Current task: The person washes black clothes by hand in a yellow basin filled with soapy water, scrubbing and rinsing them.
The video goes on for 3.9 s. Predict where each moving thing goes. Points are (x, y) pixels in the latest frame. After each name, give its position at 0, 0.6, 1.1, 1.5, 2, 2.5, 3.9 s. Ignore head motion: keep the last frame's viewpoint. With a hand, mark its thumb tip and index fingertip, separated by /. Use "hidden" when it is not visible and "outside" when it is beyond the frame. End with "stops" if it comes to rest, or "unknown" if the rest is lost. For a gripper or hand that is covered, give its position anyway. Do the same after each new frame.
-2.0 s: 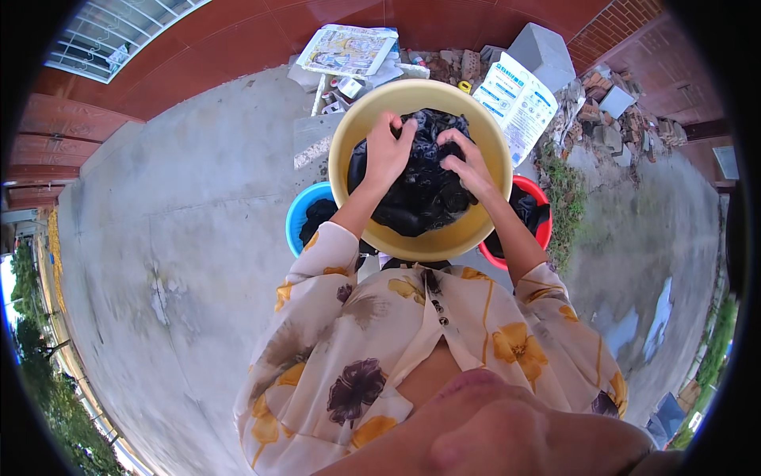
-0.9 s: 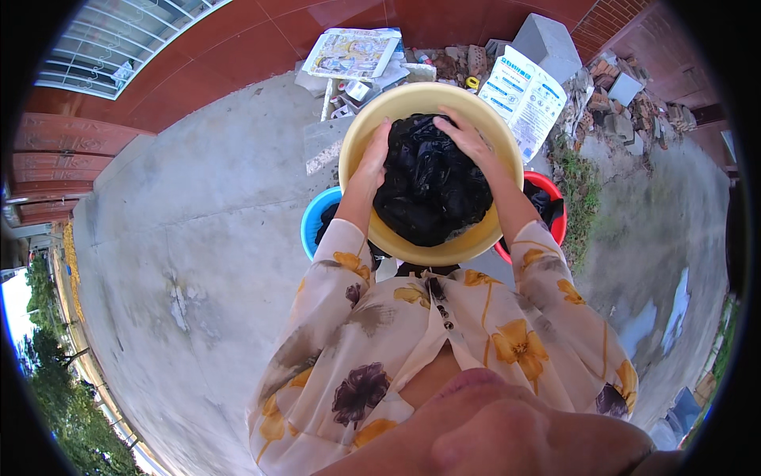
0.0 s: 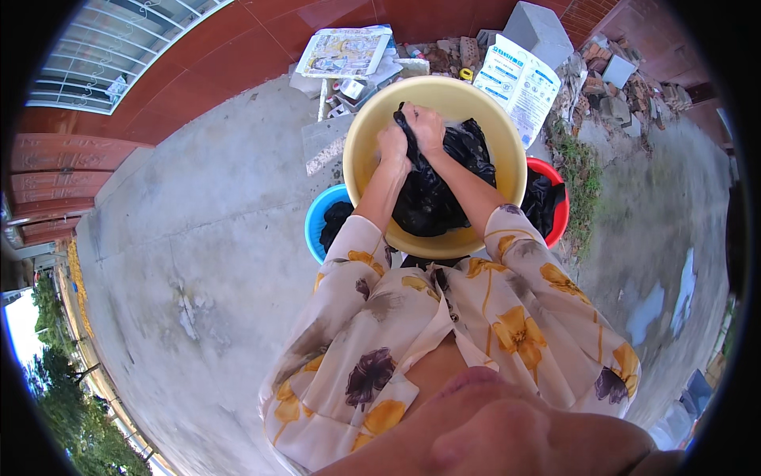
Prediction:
wet black garment: (440, 178) (422, 176) (435, 177) (432, 175) (426, 177) (428, 170) (434, 188)
left hand: (396, 120)/(403, 122) (380, 117)/(385, 119) (378, 124)/(389, 130) (417, 172)/(409, 147) (408, 125)/(398, 114) (417, 176)/(406, 141) (418, 152)/(405, 138)
right hand: (399, 113)/(403, 123) (385, 124)/(392, 119) (388, 128)/(392, 131) (427, 165)/(435, 142) (431, 114)/(435, 120) (435, 167)/(445, 135) (427, 147)/(439, 127)

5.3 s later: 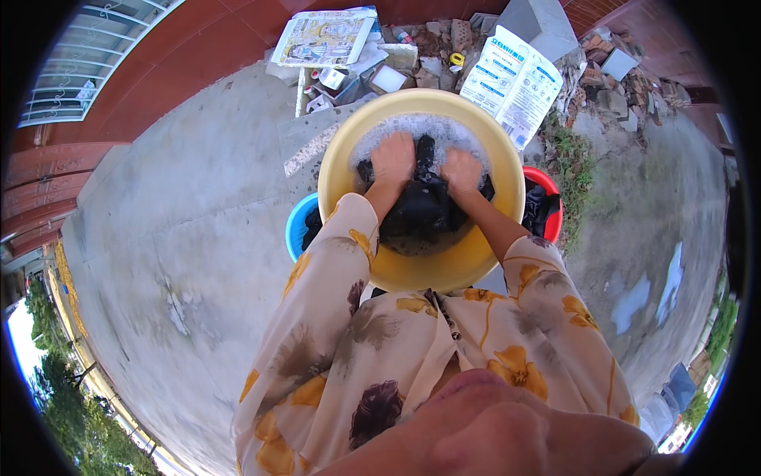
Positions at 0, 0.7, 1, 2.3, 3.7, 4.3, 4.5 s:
left hand: (407, 144)/(404, 143) (408, 189)/(394, 155) (405, 163)/(403, 140) (402, 156)/(397, 152) (395, 116)/(398, 129) (402, 169)/(400, 156) (407, 152)/(400, 146)
right hand: (436, 162)/(446, 152) (431, 171)/(440, 137) (423, 157)/(429, 144) (419, 131)/(429, 135) (441, 146)/(453, 157) (420, 170)/(428, 152) (420, 151)/(431, 148)

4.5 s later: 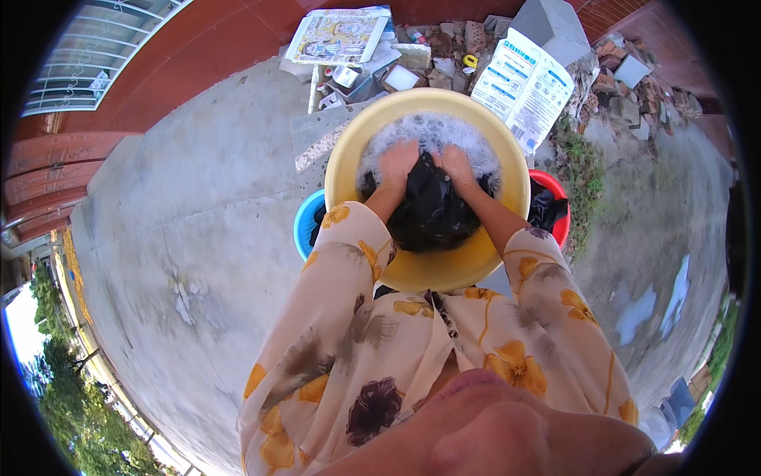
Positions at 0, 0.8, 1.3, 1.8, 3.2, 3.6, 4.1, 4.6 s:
wet black garment: (429, 206) (431, 202) (433, 202) (426, 205) (427, 212) (430, 188) (428, 200) (433, 191)
left hand: (417, 151)/(411, 145) (420, 182)/(413, 158) (429, 132)/(416, 132) (419, 195)/(406, 161) (416, 175)/(413, 154) (430, 122)/(426, 133) (419, 193)/(411, 155) (419, 134)/(407, 137)
right hand: (430, 150)/(442, 148) (434, 171)/(444, 139) (448, 133)/(453, 134) (439, 186)/(450, 151) (446, 174)/(450, 162) (458, 146)/(461, 147) (438, 184)/(441, 153) (459, 148)/(461, 148)

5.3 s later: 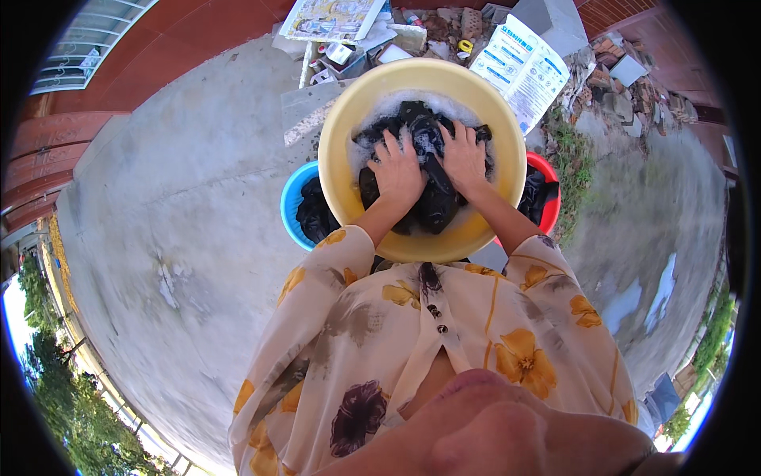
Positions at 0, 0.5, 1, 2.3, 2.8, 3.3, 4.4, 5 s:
wet black garment: (427, 170) (419, 152) (404, 158) (438, 165) (421, 170) (433, 177) (425, 164) (431, 159)
left hand: (420, 165)/(408, 134) (391, 108)/(386, 103) (321, 119)/(344, 99) (389, 127)/(403, 127) (350, 107)/(365, 106) (356, 140)/(378, 147) (378, 120)/(386, 115) (382, 129)/(395, 127)
right hand: (440, 151)/(440, 123) (467, 107)/(467, 105) (438, 159)/(449, 109) (405, 123)/(404, 111) (411, 142)/(411, 121) (470, 120)/(477, 79) (403, 129)/(412, 105) (388, 136)/(393, 134)

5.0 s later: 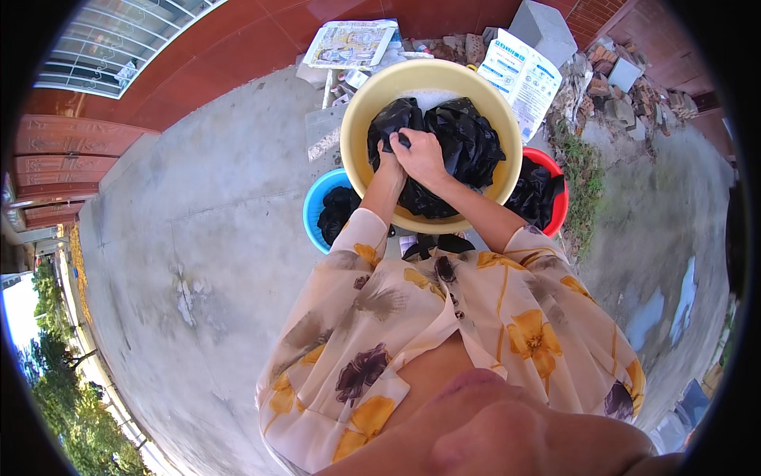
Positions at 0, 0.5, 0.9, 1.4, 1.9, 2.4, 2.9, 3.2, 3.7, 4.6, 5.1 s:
wet black garment: (440, 149) (430, 146) (430, 145) (439, 137) (437, 145) (439, 142) (440, 139) (439, 144) (439, 142) (463, 144) (428, 153)
left hand: (396, 127)/(407, 126) (387, 117)/(403, 111) (377, 125)/(389, 130) (404, 130)/(422, 130) (409, 126)/(427, 124) (416, 129)/(435, 129) (410, 136)/(428, 138) (416, 121)/(420, 119) (368, 127)/(370, 123) (402, 138)/(394, 133) (464, 177)/(473, 170)
right hand: (400, 125)/(405, 127) (440, 99)/(448, 90) (477, 106)/(468, 101) (404, 125)/(414, 139) (414, 110)/(421, 123) (414, 118)/(423, 131) (420, 114)/(429, 129) (460, 92)/(465, 92) (493, 105)/(494, 96) (556, 107)/(543, 99) (431, 120)/(435, 102)

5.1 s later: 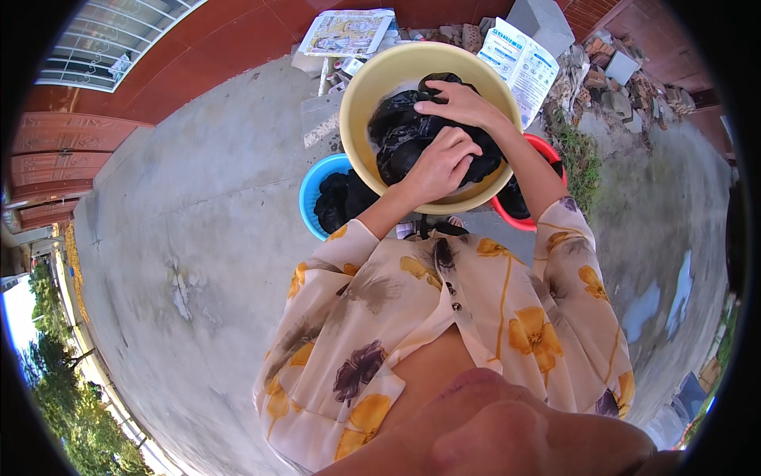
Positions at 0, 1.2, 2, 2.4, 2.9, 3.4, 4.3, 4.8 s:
wet black garment: (428, 133) (450, 142) (455, 133) (445, 139) (455, 138) stops
left hand: (465, 157)/(474, 149) (405, 89)/(420, 95) (415, 96)/(427, 107) (399, 86)/(415, 95) (410, 102)/(420, 110) (410, 100)/(424, 105) (414, 97)/(427, 94) (405, 104)/(422, 101)
right hand: (430, 101)/(434, 84) (416, 85)/(420, 95) (416, 91)/(419, 103) (459, 71)/(450, 92) (397, 107)/(408, 123) (414, 93)/(418, 112) (399, 132)/(406, 128) (415, 101)/(420, 114)

